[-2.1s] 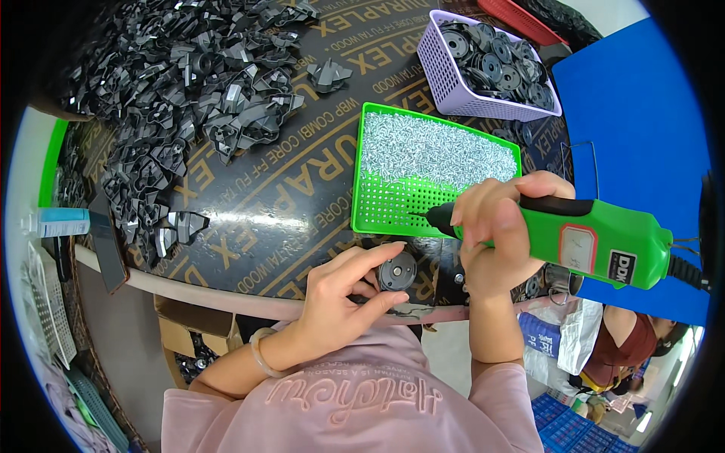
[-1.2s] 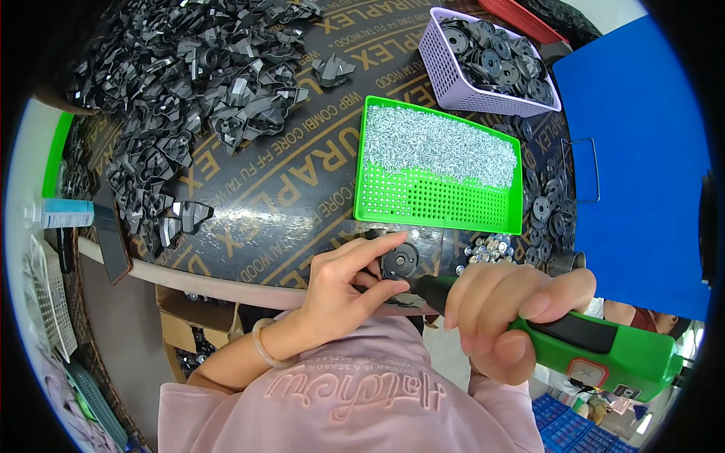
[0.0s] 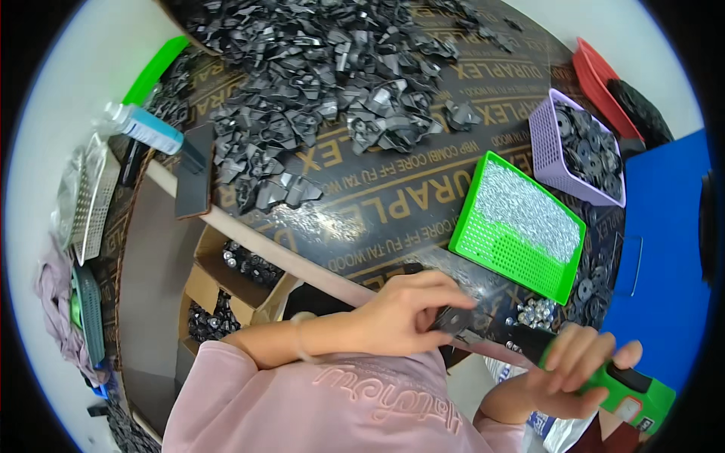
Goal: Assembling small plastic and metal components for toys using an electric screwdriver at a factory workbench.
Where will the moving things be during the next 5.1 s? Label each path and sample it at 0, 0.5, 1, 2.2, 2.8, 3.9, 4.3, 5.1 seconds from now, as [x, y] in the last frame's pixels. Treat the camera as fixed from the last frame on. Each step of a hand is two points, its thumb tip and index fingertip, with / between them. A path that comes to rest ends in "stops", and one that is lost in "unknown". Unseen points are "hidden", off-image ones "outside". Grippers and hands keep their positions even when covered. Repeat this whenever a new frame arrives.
green electric screwdriver: [606, 383] [636, 350] [646, 343] [652, 347] stops
black plastic bracket: hidden hidden hidden hidden hidden hidden [352, 209] [408, 268]
left hand: [445, 337]/[475, 302] [239, 255]/[243, 235] [427, 127]/[431, 92] [461, 248]/[455, 245] [469, 318]/[487, 310] [452, 277]/[464, 273] [366, 205]/[368, 187] [417, 279]/[415, 255]
right hand: [601, 399]/[621, 353] [631, 365]/[649, 297] [634, 400]/[671, 312] [540, 312]/[554, 302] [538, 334]/[551, 325] [506, 340]/[528, 330] [531, 336]/[540, 331] [557, 305]/[561, 304]

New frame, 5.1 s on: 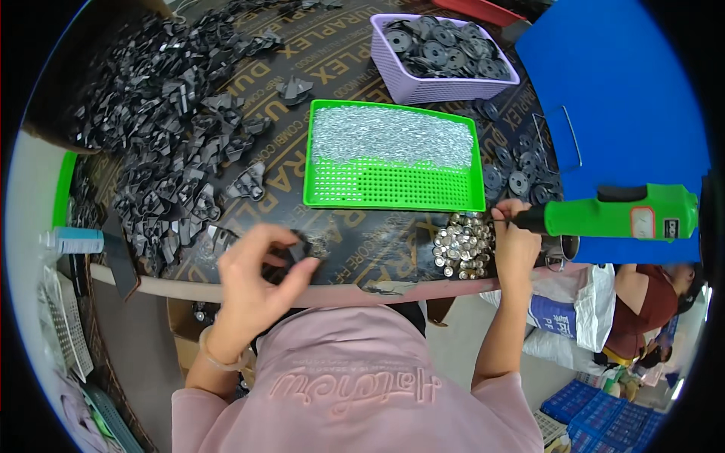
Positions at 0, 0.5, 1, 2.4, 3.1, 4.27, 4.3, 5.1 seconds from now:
black plastic bracket: [294, 251] [328, 252] [372, 260] [372, 265] [373, 264] [372, 273] [372, 273] [367, 266]
black plastic disc: hidden hidden hidden [498, 181] [486, 248] [378, 272] [378, 272] [374, 267]
left hand: [309, 257]/[294, 237] [357, 256]/[341, 242] [383, 287]/[383, 234] [378, 297]/[376, 235] [381, 299]/[374, 229] [383, 301]/[385, 231] [383, 301]/[385, 231] [384, 286]/[384, 232]
right hand: [499, 214]/[503, 211] [510, 231]/[510, 235] [384, 271]/[390, 266] [488, 192]/[496, 161] [475, 266]/[495, 230] [400, 296]/[377, 257] [399, 296]/[376, 256] [396, 288]/[394, 224]

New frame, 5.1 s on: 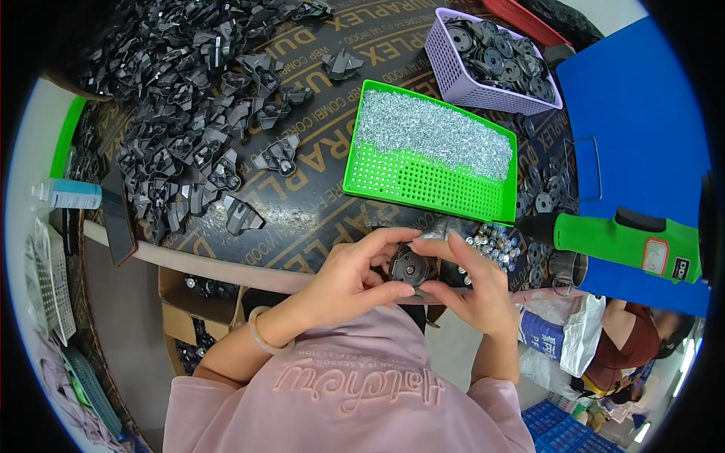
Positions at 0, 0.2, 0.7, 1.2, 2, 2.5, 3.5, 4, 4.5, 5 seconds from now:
black plastic bracket: [404, 267] [400, 269] [355, 252] [346, 246] stops
small metal bearing: [409, 270] [406, 271] [376, 261] [348, 253] stops
black plastic disc: [409, 268] [405, 269] [357, 265] [349, 253] stops
black plastic bracket: [279, 156] [279, 156] [279, 156] [279, 147] [336, 213] [325, 208] [407, 275] [429, 274] stops
left hand: [408, 286]/[415, 231] [408, 282]/[415, 233] [353, 260]/[343, 231] [281, 160]/[267, 133] [345, 219]/[336, 195] [341, 218]/[321, 195] [410, 299]/[427, 247] [429, 299]/[442, 252] stops
right hand: [419, 290]/[438, 228] [420, 289]/[428, 232] [371, 262]/[375, 242] [355, 251]/[362, 235] [501, 220]/[509, 219] [479, 237]/[492, 234] [479, 237]/[486, 236] [438, 275]/[445, 272] [441, 279]/[455, 277] [436, 281]/[444, 271]

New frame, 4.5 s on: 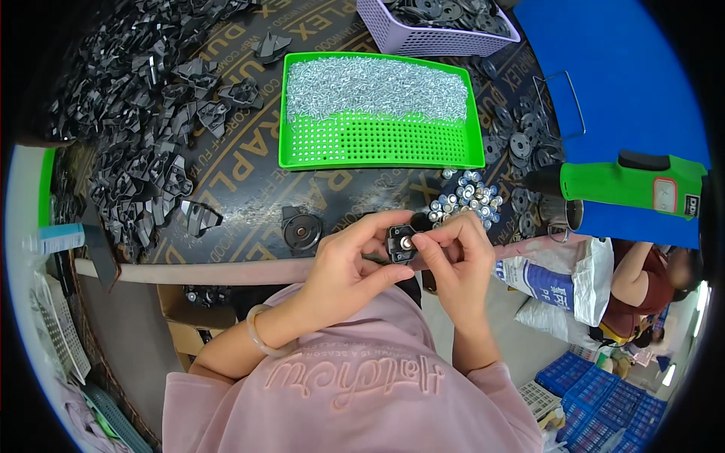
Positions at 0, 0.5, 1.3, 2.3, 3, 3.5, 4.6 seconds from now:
black plastic bracket: [402, 243] [402, 242] [404, 240] [407, 252] [399, 245] [389, 237] [328, 210]
small metal bearing: [407, 242] [406, 241] [406, 240] [416, 251] hidden hidden [331, 215]
black plastic disc: hidden hidden hidden [415, 254] [404, 248] [391, 250] [331, 215]
black plastic bracket: [199, 217] [199, 217] [199, 217] [199, 217] [199, 217] [199, 217] [225, 215]
left hand: [407, 274]/[406, 215] [408, 272]/[408, 214] [406, 273]/[408, 213] [405, 291]/[412, 210] [402, 275]/[403, 214] [380, 269]/[365, 211] [204, 227]/[200, 173]
right hand: [414, 243]/[430, 238] [409, 246]/[415, 233] [491, 167]/[492, 136] [419, 286]/[411, 244] [408, 281]/[404, 248] [396, 260]/[404, 235] [455, 209]/[459, 200]

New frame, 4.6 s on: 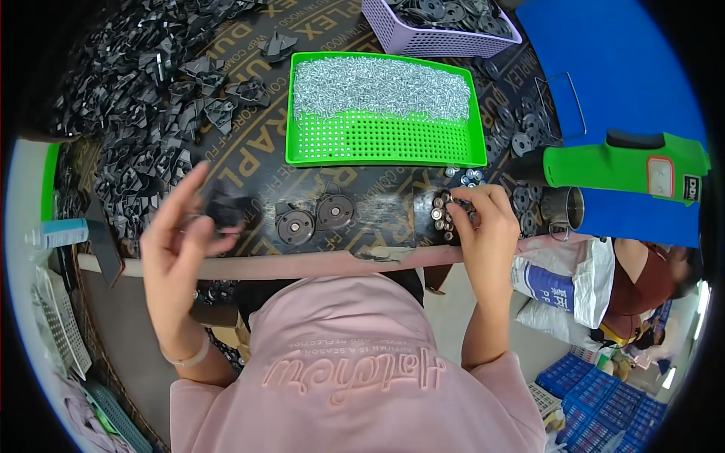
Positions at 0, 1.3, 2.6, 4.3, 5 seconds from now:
black plastic bracket: [230, 212] [410, 242] stops
left hand: [209, 223]/[206, 170] [414, 272]/[414, 213] [411, 275]/[410, 216] stops
right hand: [456, 207]/[460, 198] [415, 245]/[425, 242] [419, 247]/[435, 249] [516, 194]/[534, 194] [514, 204]/[533, 197]

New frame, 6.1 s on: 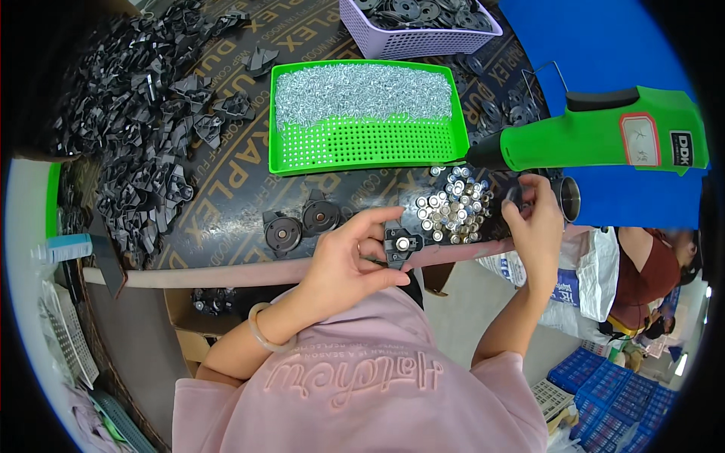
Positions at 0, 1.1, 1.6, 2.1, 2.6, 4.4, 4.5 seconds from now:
black plastic bracket: [401, 243] [396, 240] [391, 242] [402, 229] [353, 218] stops
small metal bearing: [402, 243] [404, 245] [397, 246] hidden hidden [351, 220] [351, 220]
black plastic disc: [515, 200] [402, 245] [395, 247] [405, 235] [355, 223] stops
left hand: [396, 280]/[398, 211] [399, 284]/[401, 209] [390, 261]/[392, 211] [265, 182]/[261, 162] [206, 149]/[196, 121] [292, 162]/[280, 157] [293, 164]/[281, 160]
right hand: [508, 207]/[523, 182] [400, 268]/[413, 240] [398, 276]/[409, 249] [414, 233]/[417, 220] [365, 220]/[374, 208] [438, 195]/[440, 178] [441, 198]/[442, 182]

